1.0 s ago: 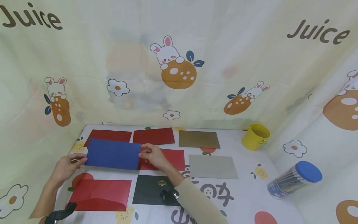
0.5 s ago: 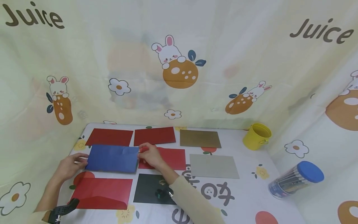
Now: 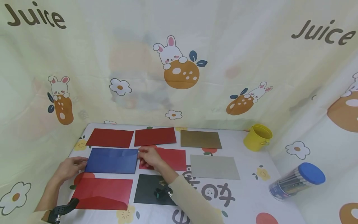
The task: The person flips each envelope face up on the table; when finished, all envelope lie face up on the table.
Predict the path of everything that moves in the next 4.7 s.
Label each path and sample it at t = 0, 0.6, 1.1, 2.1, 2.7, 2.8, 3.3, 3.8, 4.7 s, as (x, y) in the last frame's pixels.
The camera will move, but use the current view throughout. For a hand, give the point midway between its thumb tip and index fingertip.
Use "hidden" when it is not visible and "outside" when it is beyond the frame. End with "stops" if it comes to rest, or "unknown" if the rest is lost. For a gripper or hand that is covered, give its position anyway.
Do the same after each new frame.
left hand: (96, 160) (93, 161) (106, 155) (144, 138) (146, 138) (146, 138) (144, 137) (143, 130) (146, 134)
right hand: (145, 151) (145, 152) (152, 149) (182, 134) (182, 136) (182, 136) (184, 135) (187, 131) (186, 134)

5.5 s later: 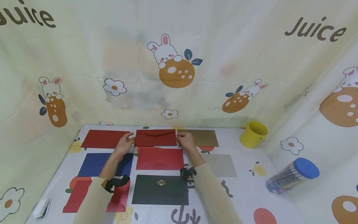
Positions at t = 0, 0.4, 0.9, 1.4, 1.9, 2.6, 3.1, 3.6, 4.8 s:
left hand: (141, 135) (142, 136) (141, 135) (115, 134) (90, 140) (90, 142) (88, 143) (87, 141) (89, 133)
right hand: (183, 135) (182, 135) (182, 135) (158, 137) (141, 143) (137, 145) (140, 142) (140, 140) (142, 132)

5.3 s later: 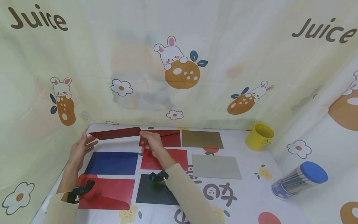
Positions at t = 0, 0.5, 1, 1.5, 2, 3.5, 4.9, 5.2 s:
dark red envelope: (116, 133) (116, 134) (119, 135) (118, 137) (118, 138) (117, 141) stops
left hand: (99, 133) (100, 134) (105, 137) (106, 140) (106, 143) (102, 146) (176, 139) (185, 141)
right hand: (147, 131) (148, 130) (148, 131) (147, 135) (147, 139) (145, 142) (223, 135) (226, 138)

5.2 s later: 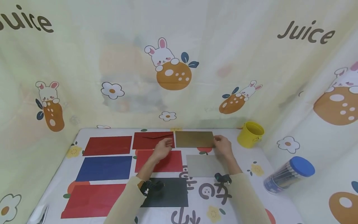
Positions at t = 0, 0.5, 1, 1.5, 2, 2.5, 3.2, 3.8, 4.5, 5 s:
left hand: (179, 142) (183, 142) (181, 140) (180, 138) (180, 136) (178, 137) (179, 134) (184, 138) stops
right hand: (219, 137) (218, 139) (220, 141) (222, 136) (222, 134) (221, 135) (223, 132) (224, 138) (226, 143) (225, 144)

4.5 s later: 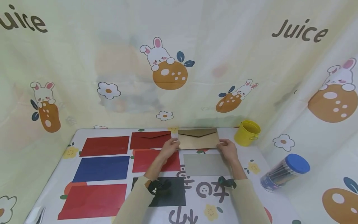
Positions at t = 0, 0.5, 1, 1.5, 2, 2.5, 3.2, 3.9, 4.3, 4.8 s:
light gray envelope: (207, 165) (207, 165) (207, 165) (207, 165) (207, 165) (208, 165) (205, 162) (200, 159) (198, 156) (196, 148)
left hand: (185, 139) (183, 138) (183, 139) (186, 146) (188, 154) (189, 155) (189, 153) (185, 151) (180, 150) (178, 150)
right hand: (223, 141) (222, 143) (222, 142) (230, 147) (234, 155) (232, 155) (229, 154) (225, 152) (224, 149) (223, 149)

